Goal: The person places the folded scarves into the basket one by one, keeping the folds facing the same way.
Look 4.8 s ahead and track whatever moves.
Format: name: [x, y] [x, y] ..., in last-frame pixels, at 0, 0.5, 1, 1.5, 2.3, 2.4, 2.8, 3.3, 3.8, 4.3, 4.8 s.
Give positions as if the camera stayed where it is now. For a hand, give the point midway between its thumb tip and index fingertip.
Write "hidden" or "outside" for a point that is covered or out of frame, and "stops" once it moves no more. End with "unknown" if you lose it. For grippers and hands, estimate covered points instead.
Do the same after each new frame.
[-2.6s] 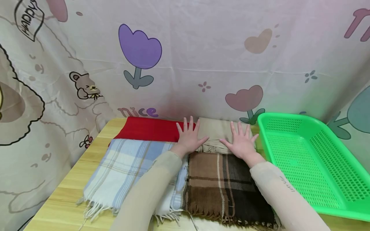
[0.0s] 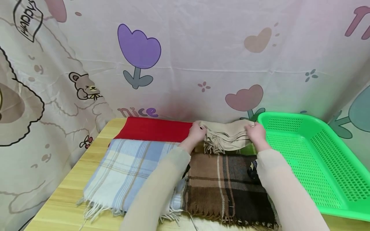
beige fringed scarf: [224, 134] [220, 140] [224, 143] [221, 153] [216, 156] [216, 156] [215, 155] [216, 154] [216, 154] [219, 149] hidden
left hand: [199, 127] [197, 141] [203, 146] [195, 144] unknown
right hand: [250, 125] [244, 132] [245, 129] [247, 138] [235, 136] [236, 140] [229, 147] [229, 143] [226, 144] [230, 135] unknown

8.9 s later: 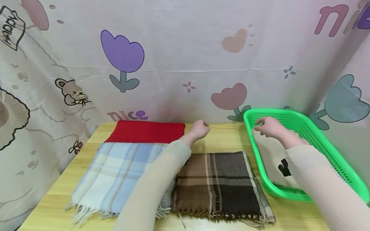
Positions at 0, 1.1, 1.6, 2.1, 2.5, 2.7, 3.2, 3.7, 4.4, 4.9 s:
brown plaid scarf: [217, 183] [217, 183] [216, 183] [216, 178] [212, 171] [210, 171] [211, 170] [209, 166] [211, 161] [213, 156]
left hand: [206, 127] [186, 152] [187, 158] [185, 155] [185, 154] [186, 153] [186, 153] [188, 150] stops
right hand: [254, 126] [226, 148] unknown

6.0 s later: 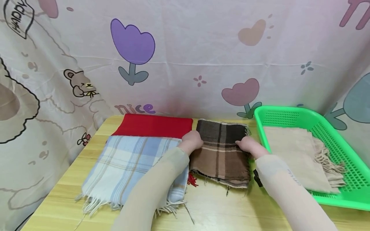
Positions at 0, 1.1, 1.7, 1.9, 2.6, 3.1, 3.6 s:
brown plaid scarf: [221, 151] [218, 150] [219, 148] [219, 147] [221, 143] [223, 139] [229, 140]
left hand: [195, 144] [194, 139] [195, 136] [194, 135] [195, 131] [196, 127] [200, 124]
right hand: [236, 144] [236, 136] [236, 132] [237, 130] [238, 126] [240, 123] [246, 121]

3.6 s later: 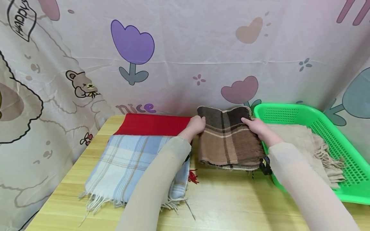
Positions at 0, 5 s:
brown plaid scarf: [229, 137] [296, 149]
left hand: [200, 122] [268, 138]

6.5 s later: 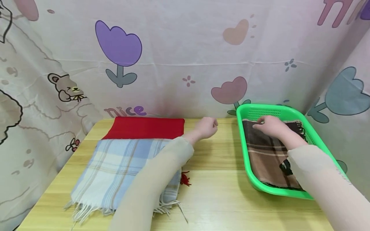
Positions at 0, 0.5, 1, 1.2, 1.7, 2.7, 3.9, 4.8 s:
blue and white plaid scarf: [129, 173] [129, 173] [129, 173] [130, 173] [146, 173] [159, 164] [159, 162] [180, 150]
left hand: [213, 126] [179, 128] [161, 143] [160, 149] [170, 149] [127, 133] [123, 156] [140, 159]
right hand: [254, 125] [230, 125] [223, 128] [224, 128] [224, 128] [205, 129] [188, 147] [210, 150]

